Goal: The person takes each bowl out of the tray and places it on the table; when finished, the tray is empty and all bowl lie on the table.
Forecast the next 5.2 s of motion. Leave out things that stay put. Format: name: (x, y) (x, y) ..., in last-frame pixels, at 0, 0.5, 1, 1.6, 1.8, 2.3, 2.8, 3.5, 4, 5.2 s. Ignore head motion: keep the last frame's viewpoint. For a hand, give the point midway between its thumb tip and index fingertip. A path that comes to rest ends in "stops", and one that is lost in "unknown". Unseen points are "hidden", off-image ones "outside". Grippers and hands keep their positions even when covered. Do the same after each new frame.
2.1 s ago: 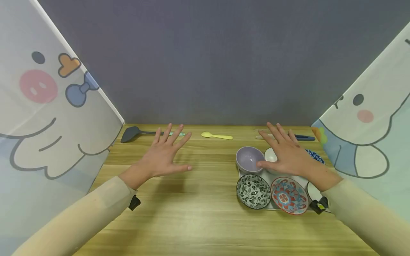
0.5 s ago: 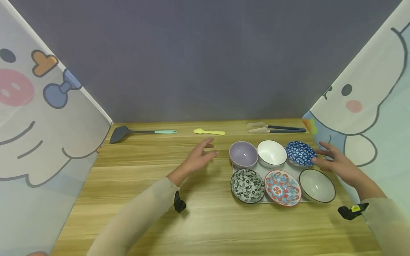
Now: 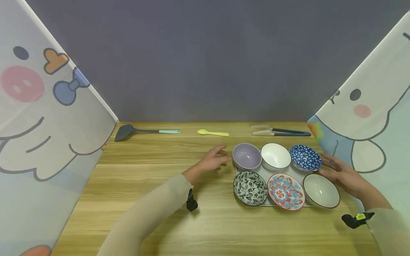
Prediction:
purple bowl: (247, 156) (247, 156) (247, 158) (247, 158) (247, 157) (244, 157) (234, 155) (212, 153) (193, 153) (150, 160)
small white bowl with dark rim: (275, 156) (275, 156) (275, 156) (275, 156) (275, 156) (272, 157) (265, 157) (256, 157) (251, 157) (251, 157)
blue patterned bowl: (306, 158) (306, 158) (306, 158) (306, 158) (306, 159) (302, 158) (296, 159) (286, 158) (281, 159) (281, 158)
left hand: (229, 153) (236, 155) (237, 156) (236, 156) (236, 155) (233, 153) (223, 151) (201, 152) (179, 152) (131, 161)
right hand: (327, 163) (325, 165) (325, 167) (324, 166) (324, 166) (321, 167) (316, 165) (306, 164) (305, 163) (311, 165)

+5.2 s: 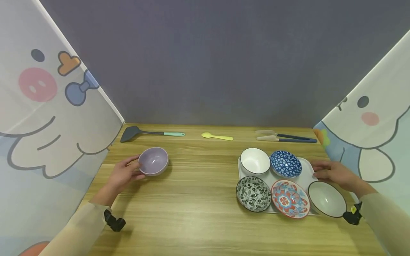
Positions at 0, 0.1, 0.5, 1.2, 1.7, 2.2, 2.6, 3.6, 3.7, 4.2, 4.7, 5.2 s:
purple bowl: (153, 161) (151, 161) (145, 162) (141, 161) stops
left hand: (135, 162) (133, 162) (127, 163) (123, 162) (120, 161) (135, 134) (172, 134) (236, 155) (239, 156) (245, 158) stops

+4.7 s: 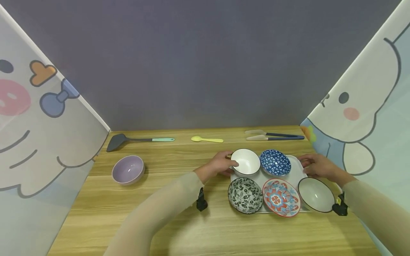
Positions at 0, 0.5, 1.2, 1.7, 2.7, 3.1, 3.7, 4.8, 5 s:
small white bowl with dark rim: (245, 163) (245, 163) (246, 162) (227, 159) (182, 162) (175, 163) (171, 163) stops
left hand: (237, 160) (235, 160) (233, 158) (215, 157) (167, 164) (158, 166) (156, 166) (157, 160) (166, 154)

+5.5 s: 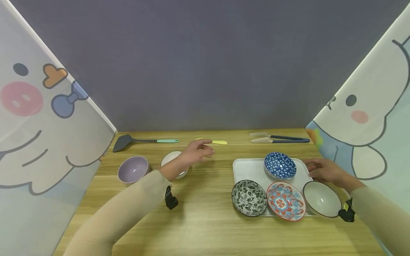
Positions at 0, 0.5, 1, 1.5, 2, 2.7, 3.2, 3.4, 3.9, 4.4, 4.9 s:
blue patterned bowl: (280, 166) (280, 166) (280, 166) (280, 166) (280, 166) (283, 166) (282, 168) (280, 167) (274, 163) (258, 154) (235, 152)
left hand: (213, 147) (247, 152) (264, 159) (271, 165) (274, 167) (275, 165) (274, 164) (272, 163) (264, 160) (246, 152) (223, 152)

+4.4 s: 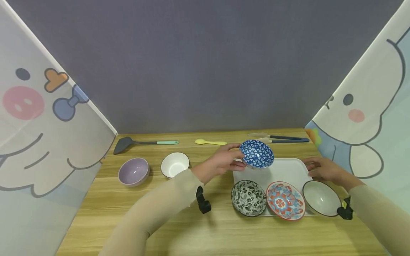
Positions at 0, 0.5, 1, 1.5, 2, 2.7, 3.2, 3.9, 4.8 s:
blue patterned bowl: (256, 154) (234, 152) (218, 157) (218, 163) stops
left hand: (245, 152) (222, 152) (205, 159) (206, 165) (208, 167) (208, 173) (216, 191) (233, 195) (239, 199)

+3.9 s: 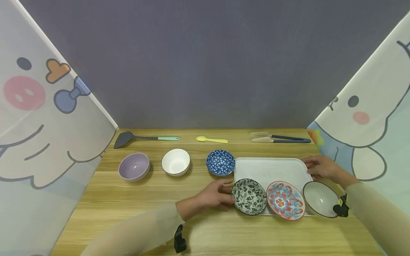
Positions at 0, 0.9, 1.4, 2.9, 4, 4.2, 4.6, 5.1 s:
black and white floral bowl: (249, 197) (249, 197) (249, 198) (187, 191) (135, 202) (130, 203) stops
left hand: (234, 194) (240, 197) (238, 194) (173, 192) (115, 208) (110, 207) (109, 203) (105, 206)

